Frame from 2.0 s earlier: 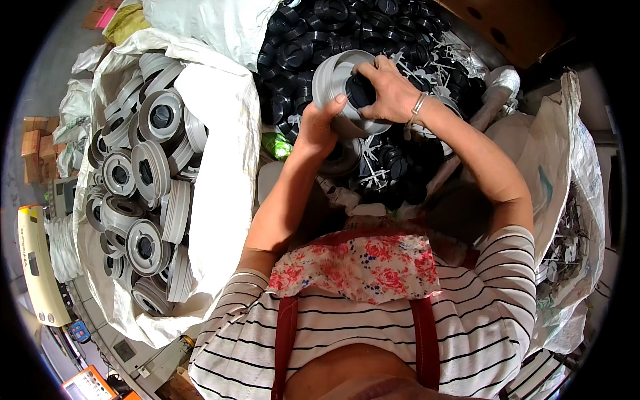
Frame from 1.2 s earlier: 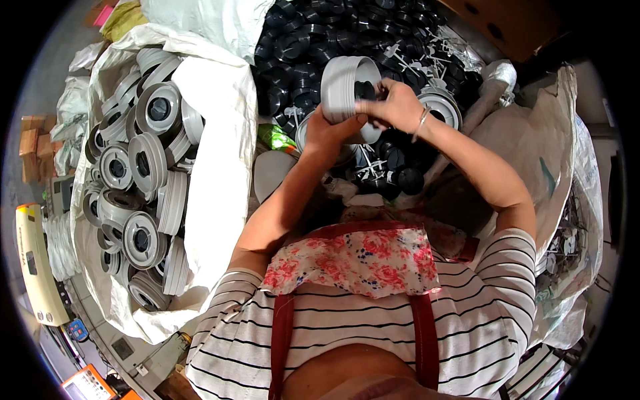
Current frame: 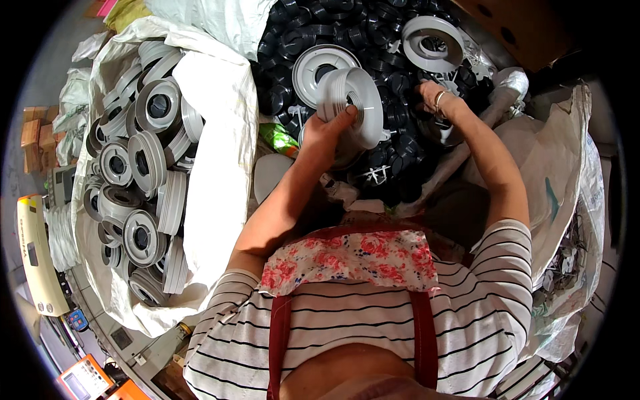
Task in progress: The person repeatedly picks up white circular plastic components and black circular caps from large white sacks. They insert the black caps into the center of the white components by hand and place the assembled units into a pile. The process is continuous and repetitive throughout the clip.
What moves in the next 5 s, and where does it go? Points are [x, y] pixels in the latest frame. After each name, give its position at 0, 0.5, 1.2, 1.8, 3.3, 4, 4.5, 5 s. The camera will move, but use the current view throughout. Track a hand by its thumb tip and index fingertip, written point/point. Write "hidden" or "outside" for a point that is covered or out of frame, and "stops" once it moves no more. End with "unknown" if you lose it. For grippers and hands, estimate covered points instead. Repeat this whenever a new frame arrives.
light grey plastic wheel: [351, 107] [374, 111] [367, 107] [295, 63] [299, 86] stops
light grey plastic wheel: [433, 44] [446, 43] [446, 43] [446, 43] [390, 82] [356, 106] [360, 117] [353, 102]
black round cap: hidden [384, 103] [376, 101] [288, 66] [297, 88] stops
left hand: [352, 111]/[354, 118] [354, 109]/[361, 106] [359, 115]/[363, 111] [324, 85]/[281, 57] [357, 85]/[351, 67] [334, 110]/[352, 99] [343, 118]/[354, 105] [369, 142]/[352, 116]
right hand: [424, 107]/[421, 99] [387, 102]/[390, 85] [375, 112]/[379, 97] [421, 84]/[433, 74] [373, 120]/[359, 100] [363, 122]/[362, 75] [376, 138]/[359, 100] [364, 115]/[369, 98]

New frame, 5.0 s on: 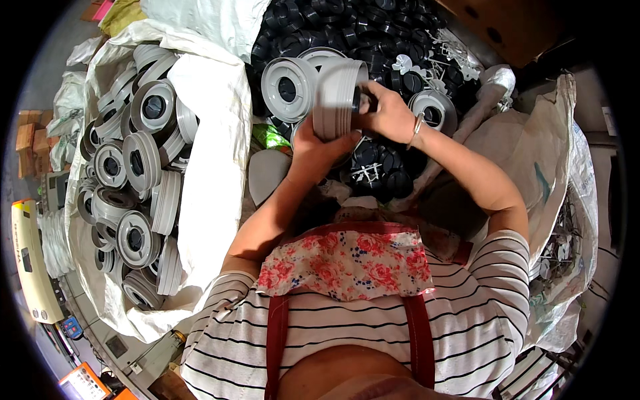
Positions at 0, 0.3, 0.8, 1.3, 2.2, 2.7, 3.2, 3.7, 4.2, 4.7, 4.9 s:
light grey plastic wheel: [320, 58] [320, 58] [320, 58] [320, 58] [320, 58] [322, 67] [323, 73] [324, 77] [356, 63] hidden hidden
light grey plastic wheel: [289, 89] [289, 89] [289, 89] [289, 89] [289, 89] [289, 89] [289, 89] [289, 89] [304, 66] hidden hidden
light grey plastic wheel: [340, 98] [293, 87] [275, 128] [275, 128] [275, 128] [275, 128] [275, 128] [275, 128] [259, 113] hidden hidden
light grey plastic wheel: [432, 114] [432, 114] [400, 111] [363, 96] [342, 116] [323, 104] [312, 109] [272, 123] [275, 121] [72, 282] hidden
black round cap: [320, 76] [320, 76] [320, 76] [320, 76] hidden hidden hidden [323, 78] [355, 58] hidden hidden
black round cap: [287, 89] [287, 89] [287, 89] [287, 89] [287, 89] [287, 89] [287, 89] [287, 89] [295, 71] hidden hidden
black round cap: [364, 102] [294, 85] [274, 130] [274, 130] [274, 130] [274, 130] [274, 130] hidden hidden hidden hidden
black round cap: hidden hidden hidden hidden [357, 111] [345, 99] hidden hidden hidden hidden hidden
left hand: [357, 135]/[340, 112] [331, 128]/[307, 85] [387, 115]/[369, 94] [357, 108]/[351, 102] [333, 116]/[338, 107] [339, 125]/[326, 101] [337, 145]/[302, 110] [309, 147]/[268, 129] [319, 151]/[285, 123] [66, 249]/[56, 260] [152, 201]/[133, 184]
right hand: [351, 108]/[355, 94] [404, 91]/[405, 85] [409, 81]/[416, 84] [412, 98]/[414, 95] [367, 128]/[344, 92] [342, 111]/[359, 108] [333, 97]/[335, 104] [330, 79]/[344, 63] [377, 71]/[383, 52] [142, 32]/outside [299, 99]/[312, 73]

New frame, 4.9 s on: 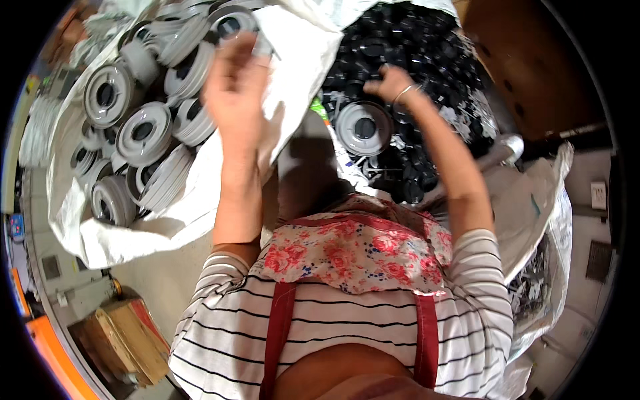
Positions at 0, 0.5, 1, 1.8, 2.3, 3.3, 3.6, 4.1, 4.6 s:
light grey plastic wheel: [364, 128] [377, 124] [192, 9] hidden hidden hidden hidden hidden hidden
light grey plastic wheel: hidden hidden hidden hidden hidden hidden hidden [163, 51] [417, 104]
light grey plastic wheel: hidden hidden hidden [154, 70] [103, 57] [113, 36] [113, 36] hidden hidden
light grey plastic wheel: hidden hidden hidden hidden [148, 70] [149, 62] [143, 50] hidden hidden
left hand: [262, 58]/[244, 39] [364, 152]/[388, 129] [241, 7]/[175, 5] [233, 74]/[229, 49] [132, 103]/[121, 90] [178, 64]/[152, 54] [166, 42]/[146, 39] [175, 48]/[174, 41] [384, 0]/outside
right hand: [365, 85]/[380, 72] [387, 118]/[396, 114] [376, 146]/[383, 139] [428, 180]/[425, 160] [444, 199]/[448, 195] [455, 217]/[458, 204] [453, 216]/[456, 201] [442, 197]/[447, 188] [440, 123]/[453, 111]

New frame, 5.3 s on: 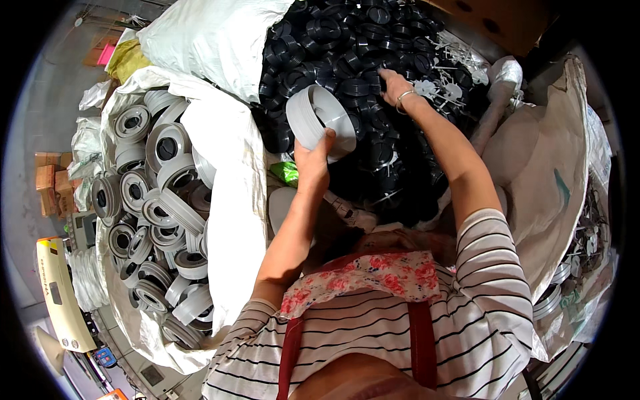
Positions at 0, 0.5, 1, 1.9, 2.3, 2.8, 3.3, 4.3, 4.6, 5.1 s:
light grey plastic wheel: [320, 123] [347, 121] [352, 136] [357, 153] [366, 178] [362, 168] [362, 138] [364, 142] [361, 133] [358, 132]
black round cap: [384, 82] [360, 114] [360, 144] [365, 163] [369, 188] [368, 179] [374, 140] stops
left hand: [329, 132]/[318, 121] [328, 131]/[338, 122] [336, 148]/[342, 139] [337, 149]/[347, 146] [346, 161]/[355, 160] [344, 168]/[352, 159] [360, 172]/[359, 148] [358, 172]/[355, 148] [369, 176]/[354, 148] [368, 176]/[348, 148]
right hand: [381, 89]/[381, 72] [369, 100]/[369, 95] [377, 155]/[349, 128] [379, 165]/[359, 156] [387, 190]/[363, 178] [390, 186]/[362, 168] [373, 161]/[369, 124] [368, 160]/[382, 134] [364, 149]/[379, 146] [363, 136]/[380, 152]

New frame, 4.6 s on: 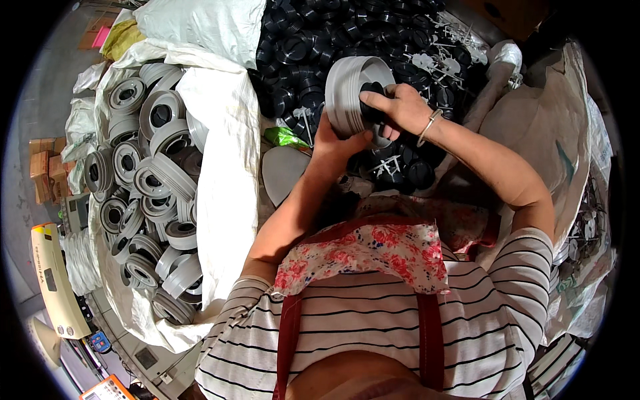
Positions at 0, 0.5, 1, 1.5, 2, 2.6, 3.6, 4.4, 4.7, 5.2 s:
light grey plastic wheel: [360, 100] [357, 98] [358, 99] [221, 91] hidden hidden hidden hidden hidden hidden
left hand: [368, 133]/[353, 107] [367, 133]/[348, 105] [368, 133]/[348, 106] [266, 117]/[211, 109] [270, 74]/[244, 57] [313, 92]/[303, 69] [337, 107]/[332, 93] [290, 190]/[293, 175] [223, 277]/[219, 261] [236, 293]/[234, 292]
right hand: [364, 107]/[378, 108] [364, 93]/[379, 113] [365, 99]/[375, 102] [381, 75]/[396, 77] [415, 60]/[440, 55] [469, 36]/[471, 33] [455, 36]/[463, 42] unknown

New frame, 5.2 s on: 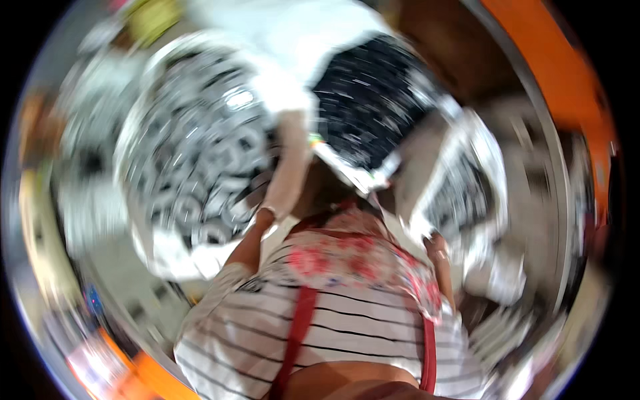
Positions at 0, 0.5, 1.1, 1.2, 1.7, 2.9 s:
left hand: [270, 220]/[267, 220] [286, 155]/[282, 150] [421, 271]/[412, 261] [440, 278]/[433, 269] [441, 260]/[441, 255] [438, 368]/[441, 363]
right hand: [422, 238]/[430, 234] [370, 277]/[371, 274] [351, 353]/[349, 352] [349, 356]/[346, 354] [391, 361]/[388, 358] [377, 374]/[374, 370]

